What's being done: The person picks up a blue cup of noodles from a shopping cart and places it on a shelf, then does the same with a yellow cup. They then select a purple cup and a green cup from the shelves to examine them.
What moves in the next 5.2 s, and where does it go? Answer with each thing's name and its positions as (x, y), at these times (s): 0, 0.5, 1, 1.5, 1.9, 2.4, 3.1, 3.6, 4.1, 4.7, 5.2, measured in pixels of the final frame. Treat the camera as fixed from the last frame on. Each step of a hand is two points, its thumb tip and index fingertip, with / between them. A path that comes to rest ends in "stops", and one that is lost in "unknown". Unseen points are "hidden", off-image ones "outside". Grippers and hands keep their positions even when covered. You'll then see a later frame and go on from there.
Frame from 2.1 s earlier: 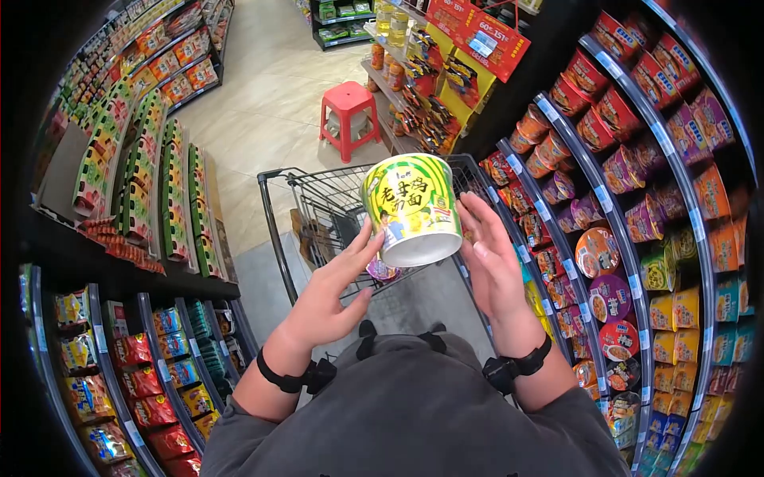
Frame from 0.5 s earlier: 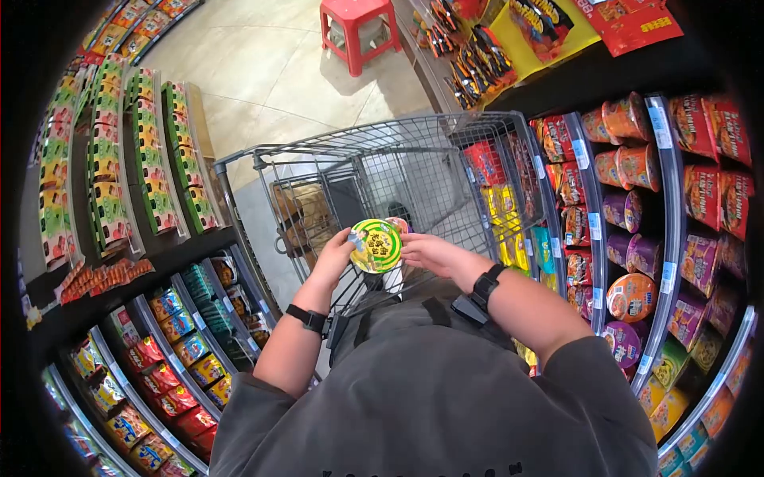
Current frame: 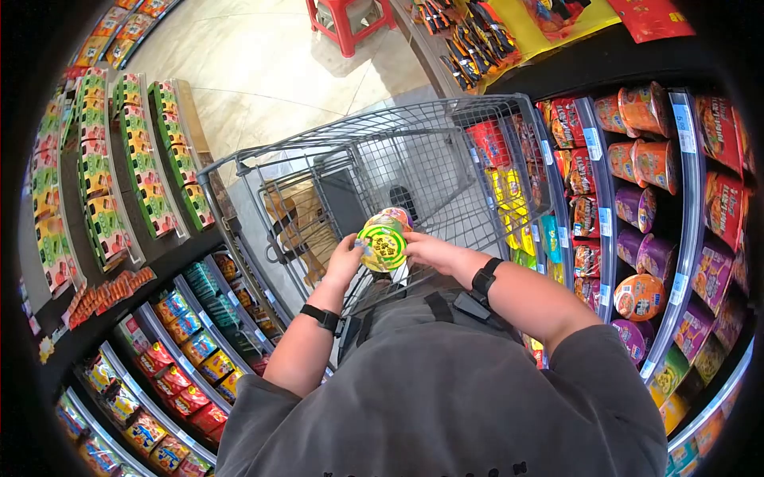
left hand: (361, 247)/(358, 234) (357, 248)/(349, 236) (302, 277)/(301, 253) (257, 324)/(257, 307) (303, 326)/(311, 313) (423, 328)/(439, 314) (595, 362)/(607, 356) (618, 375)/(629, 368) (660, 386)/(675, 376) (667, 368)/(685, 353) (658, 392)/(681, 379)
right hand: (401, 250)/(394, 238) (398, 242)/(395, 232) (438, 227)/(426, 219) (476, 310)/(468, 296) (497, 353)/(491, 342) (539, 379)/(536, 369) (575, 412)/(578, 404) (596, 411)/(598, 401) (623, 433)/(641, 421) unknown

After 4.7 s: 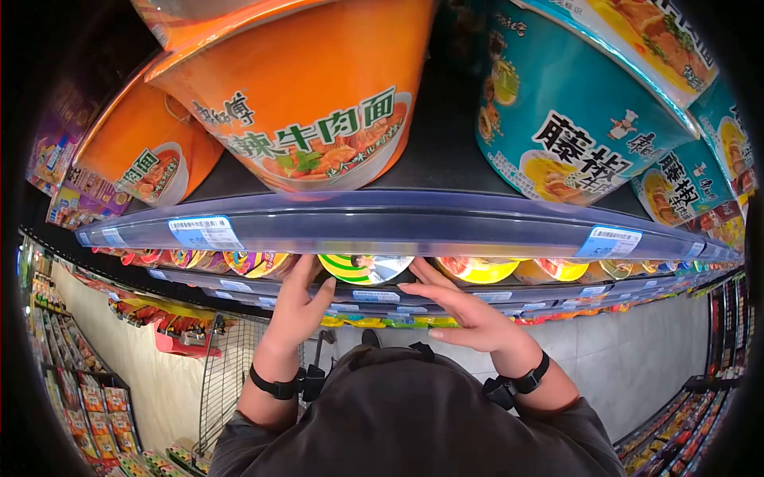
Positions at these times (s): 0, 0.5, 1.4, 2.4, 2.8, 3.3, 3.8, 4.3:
green and yellow noodle cup: (365, 265) (364, 279) (321, 411) outside outside (207, 462) (232, 405) (279, 394)
left hand: (331, 286)/(322, 238) (326, 328)/(308, 273) (305, 451)/(280, 420) outside outside outside/(202, 468) (226, 419)/(226, 410) (265, 398)/(272, 405)

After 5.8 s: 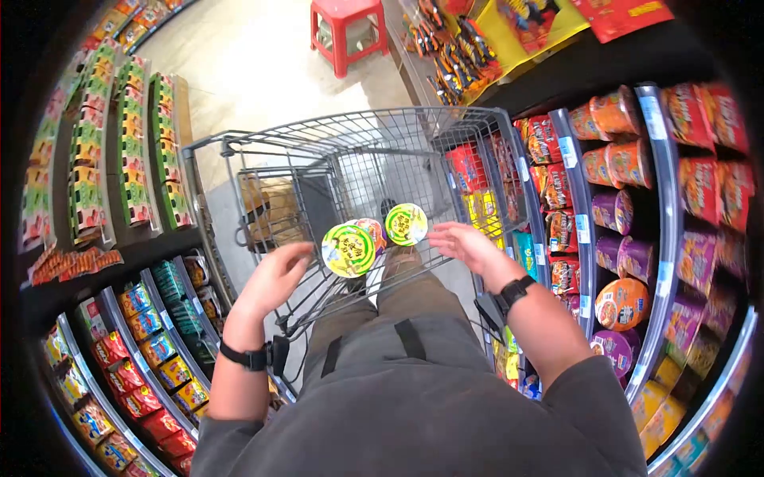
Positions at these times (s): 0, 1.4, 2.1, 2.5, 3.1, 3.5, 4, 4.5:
purple noodle cup: (683, 320) (683, 320) (683, 320) (683, 320) (683, 320) (683, 320) (681, 322) (669, 369)
left hand: (304, 263)/(310, 248) (531, 375)/(541, 359) (578, 403)/(587, 392) (590, 386)/(599, 373) (656, 325)/(666, 317) (685, 322)/(697, 314) (677, 320)/(696, 303) (665, 373)/(684, 362)
right hand: (443, 231)/(433, 228) (544, 411)/(541, 401) (562, 424)/(561, 416) (592, 424)/(593, 414) (634, 415)/(638, 400) (668, 402)/(675, 373) (673, 386)/(683, 354) (651, 425)/(666, 390)

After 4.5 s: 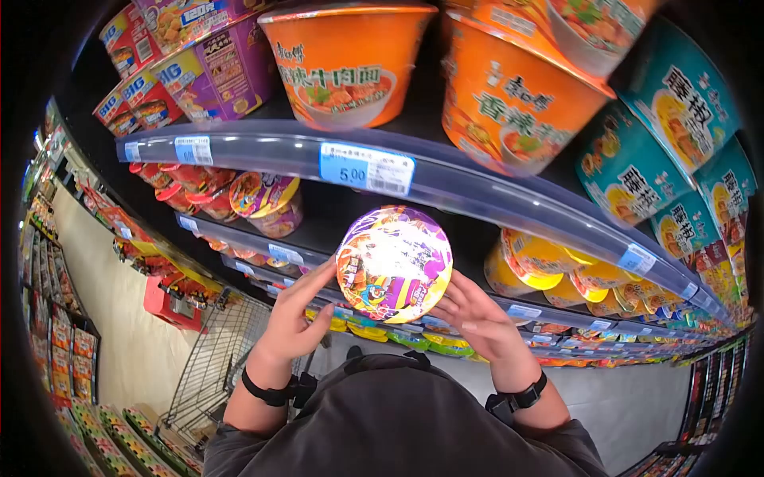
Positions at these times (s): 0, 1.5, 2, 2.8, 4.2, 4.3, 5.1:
purple noodle cup: (394, 264) (272, 465) (204, 476) (199, 422) (260, 385) stops
left hand: (329, 309)/(332, 264) outside/(247, 466) outside (199, 445)/(194, 428) (250, 388)/(255, 392) (250, 389)/(256, 392) (197, 442)/(196, 434)
right hand: (465, 324)/(440, 267) outside/(302, 450) outside/(220, 461) (214, 423)/(215, 411) (266, 383)/(273, 387) (267, 381)/(273, 385) (245, 382)/(249, 382)

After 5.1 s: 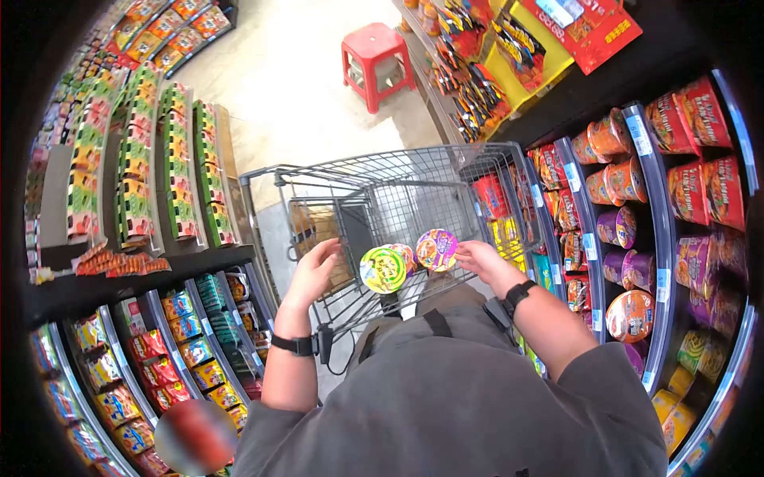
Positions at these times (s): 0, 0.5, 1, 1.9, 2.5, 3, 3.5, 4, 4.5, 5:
left hand: (334, 257)/(336, 241) (291, 289)/(297, 274) (361, 292)/(372, 278) (541, 365)/(551, 356) (561, 386)/(570, 374) (560, 371)/(568, 358) (641, 302)/(648, 292) (689, 253)/(702, 245) (687, 252)/(703, 230) (687, 267)/(708, 244)
right hand: (461, 248)/(455, 246) (490, 319)/(481, 306) (517, 371)/(512, 359) (552, 431)/(552, 423) (563, 438)/(563, 430) (594, 421)/(593, 413) (633, 407)/(634, 393) (690, 367)/(695, 342) (699, 331)/(706, 299) (699, 344)/(706, 316)

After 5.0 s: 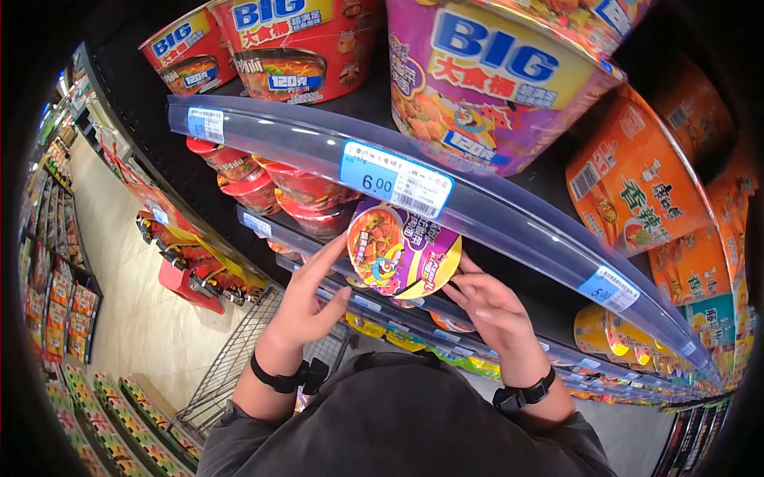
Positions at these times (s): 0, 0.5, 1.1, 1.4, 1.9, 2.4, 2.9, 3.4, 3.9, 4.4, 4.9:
purple noodle cup: (403, 248) (471, 326) (497, 421) (459, 451) outside outside outside (226, 456) (272, 406) (288, 400) (287, 400)
left hand: (345, 292)/(345, 236) (406, 370)/(414, 323) (452, 465)/(462, 439) outside/(425, 473) outside outside outside outside/(206, 463) (254, 416)/(257, 407) (277, 410)/(275, 404) (278, 412)/(280, 403)
right hand: (481, 313)/(456, 276) (549, 391)/(529, 365) (560, 440)/(539, 424) (534, 456)/(502, 440) outside/(411, 472) outside outside (255, 476)/(236, 443) (282, 400)/(282, 390) (294, 394)/(294, 386) (287, 388)/(286, 381)

